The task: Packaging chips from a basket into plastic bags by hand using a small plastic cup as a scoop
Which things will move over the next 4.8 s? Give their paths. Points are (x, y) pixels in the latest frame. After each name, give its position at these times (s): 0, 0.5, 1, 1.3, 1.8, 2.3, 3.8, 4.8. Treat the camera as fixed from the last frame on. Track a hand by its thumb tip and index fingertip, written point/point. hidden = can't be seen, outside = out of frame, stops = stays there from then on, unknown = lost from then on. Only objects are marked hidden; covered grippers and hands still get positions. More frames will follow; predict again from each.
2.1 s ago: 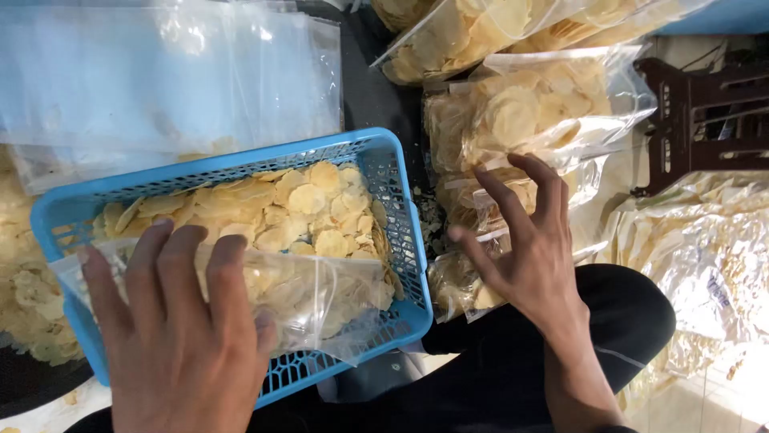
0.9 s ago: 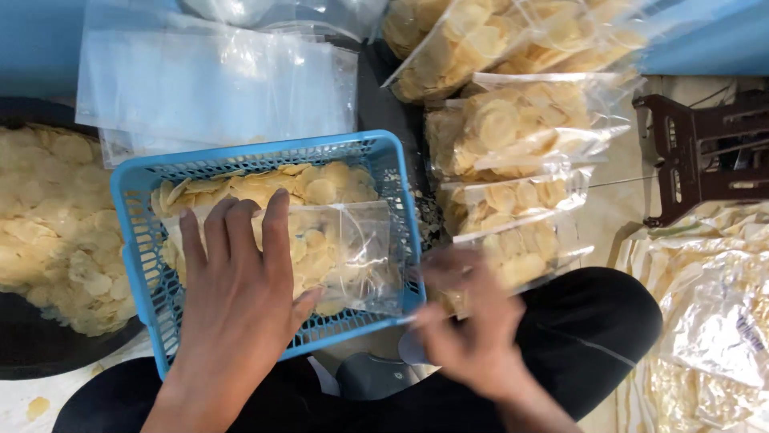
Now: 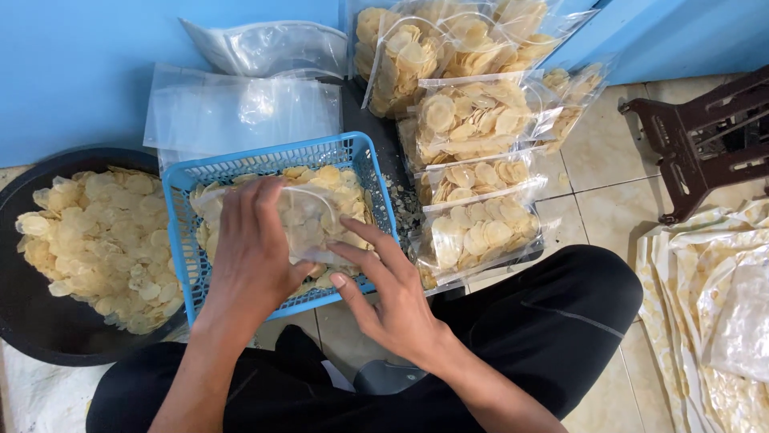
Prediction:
clear plastic zip bag: (298, 219) (272, 201) (242, 204) (281, 204) (167, 168) (177, 142) (281, 192) (331, 184)
blue plastic basket of chips: (280, 229) (280, 229) (296, 230) (285, 240) (295, 232) (304, 228) stops
pinch of pale yellow chips: hidden hidden hidden hidden hidden hidden (366, 213) (365, 153)
left hand: (316, 256)/(284, 188) (296, 232)/(229, 159) (269, 214)/(197, 145) (292, 213)/(252, 158) (229, 179)/(133, 146) (234, 178)/(122, 111) (309, 216)/(237, 146) (351, 216)/(298, 151)
right hand: (337, 277)/(331, 244) (335, 306)/(333, 285) (367, 303)/(364, 265) (306, 276)/(314, 206) (314, 304)/(315, 281) (314, 249)/(325, 229) (371, 230)/(369, 224) (374, 164)/(360, 157)

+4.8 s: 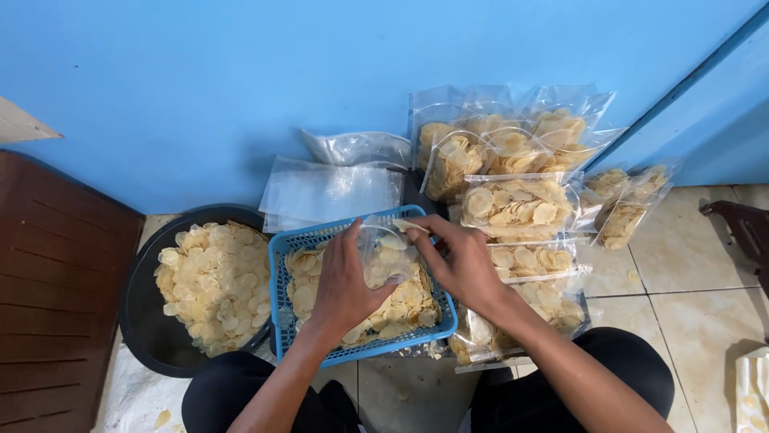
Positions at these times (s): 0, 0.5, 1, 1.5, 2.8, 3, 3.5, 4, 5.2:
clear plastic zip bag: (382, 249) (345, 237) (351, 246) (364, 252) (332, 234) (328, 231) (342, 237) (348, 240) (350, 246)
left hand: (395, 277)/(361, 221) (365, 259)/(321, 207) (370, 267)/(329, 212) (375, 274)/(340, 220) (355, 249)/(306, 202) (351, 246)/(301, 201) (360, 255)/(317, 206) (364, 260)/(325, 208) (377, 261)/(324, 219)
right hand: (413, 235)/(404, 229) (423, 234)/(421, 233) (403, 287)/(394, 280) (419, 221)/(408, 215) (383, 282)/(378, 273) (410, 266)/(392, 256) (416, 278)/(404, 277) (411, 265)/(406, 259) (399, 255)/(399, 259)

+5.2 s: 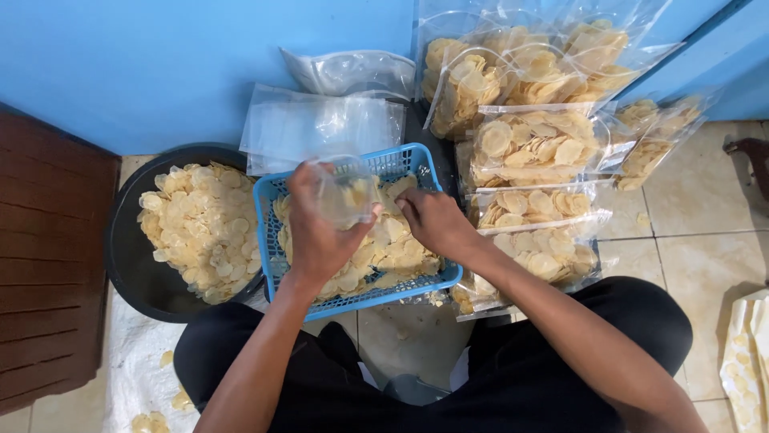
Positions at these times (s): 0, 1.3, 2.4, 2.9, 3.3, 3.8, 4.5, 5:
clear plastic zip bag: (345, 192) (372, 215) (355, 190) (358, 193) (369, 198) (354, 200) (350, 191) (346, 186)
left hand: (376, 210)/(313, 161) (390, 227)/(354, 166) (371, 208)/(323, 150) (374, 212)/(329, 150) (383, 232)/(348, 150) (366, 240)/(334, 153) (367, 229)/(331, 148) (365, 225)/(327, 146)
right hand: (400, 202)/(400, 206) (401, 180)/(382, 177) (403, 217)/(392, 214) (406, 217)/(399, 211) (408, 218)/(398, 212) (414, 176)/(409, 158) (406, 211)/(397, 203) (417, 224)/(414, 220)

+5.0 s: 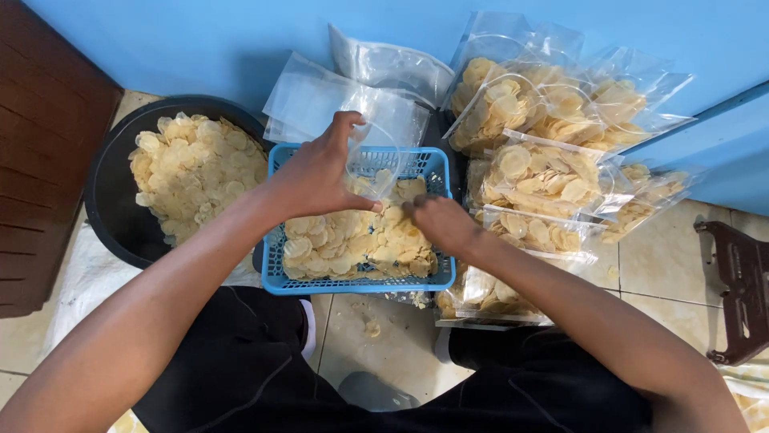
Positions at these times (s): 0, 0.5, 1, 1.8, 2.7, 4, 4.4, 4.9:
clear plastic zip bag: (374, 166) (351, 122) (355, 124) (348, 149) (381, 192) (382, 194) (388, 193) (400, 194)
pinch of pale yellow chips: hidden hidden hidden hidden hidden (446, 155) (420, 181) hidden
left hand: (382, 208)/(365, 123) (381, 170)/(332, 68) (375, 174)/(330, 71) (365, 199)/(328, 88) (377, 242)/(379, 152) (382, 246)/(377, 152) (388, 244)/(383, 150) (403, 248)/(397, 139)
right hand: (419, 224)/(417, 219) (307, 278)/(284, 225) (370, 251)/(354, 215) (413, 240)/(406, 236) (419, 206)/(423, 199) (452, 151)/(445, 133) (428, 171)/(428, 159) (392, 200)/(411, 182)

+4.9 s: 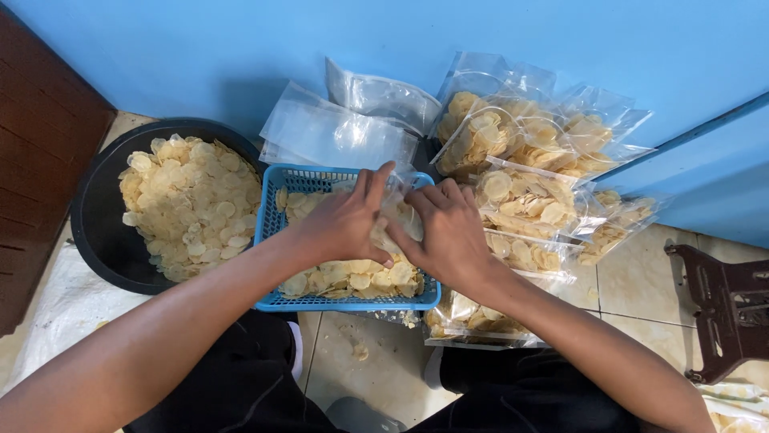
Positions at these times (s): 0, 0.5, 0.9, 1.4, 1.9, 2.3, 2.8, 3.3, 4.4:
clear plastic zip bag: (394, 214) (395, 211) (395, 206) (395, 207) (380, 197) (381, 203) (382, 205) (383, 210) (387, 197)
pinch of pale yellow chips: hidden hidden hidden hidden hidden hidden (417, 220) (437, 175) hidden
left hand: (395, 266)/(391, 163) (400, 250)/(390, 157) (390, 234)/(390, 151) (394, 239)/(389, 161) (366, 226)/(365, 153) (365, 237)/(367, 163) (361, 234)/(368, 166) (366, 241)/(375, 169) (381, 218)/(375, 139)
right hand: (387, 218)/(405, 202) (388, 237)/(391, 180) (388, 235)/(394, 179) (398, 238)/(390, 207) (421, 216)/(413, 212) (412, 236)/(412, 234) (410, 216)/(408, 212) (449, 166)/(438, 143) (419, 211)/(423, 178)

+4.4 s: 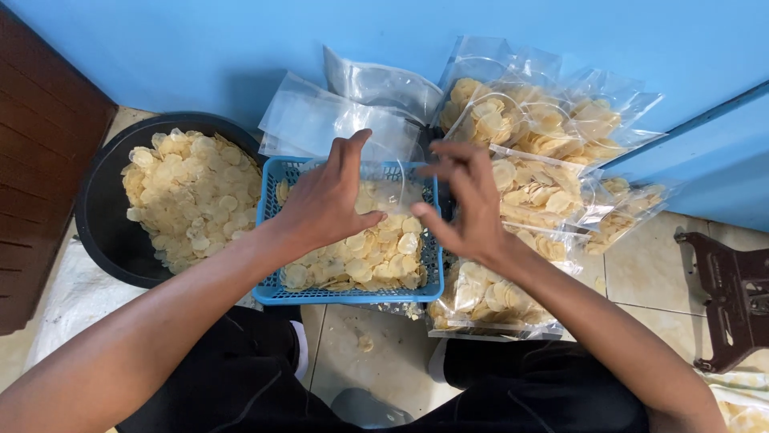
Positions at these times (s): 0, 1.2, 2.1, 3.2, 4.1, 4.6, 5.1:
clear plastic zip bag: (384, 189) (374, 158) (368, 174) (379, 207) (370, 180) (373, 187) (376, 198)
pinch of pale yellow chips: hidden hidden hidden hidden hidden (404, 214) (443, 156)
left hand: (379, 211)/(370, 130) (390, 189)/(351, 94) (371, 206)/(360, 119) (383, 243)/(381, 155) (373, 212)/(365, 127) (372, 222)/(371, 135) (375, 236)/(375, 148)
right hand: (416, 202)/(420, 169) (458, 189)/(463, 143) (408, 247)/(396, 218) (425, 183)/(415, 177) (414, 213)/(403, 203) (405, 219)/(396, 208) (448, 150)/(455, 130)

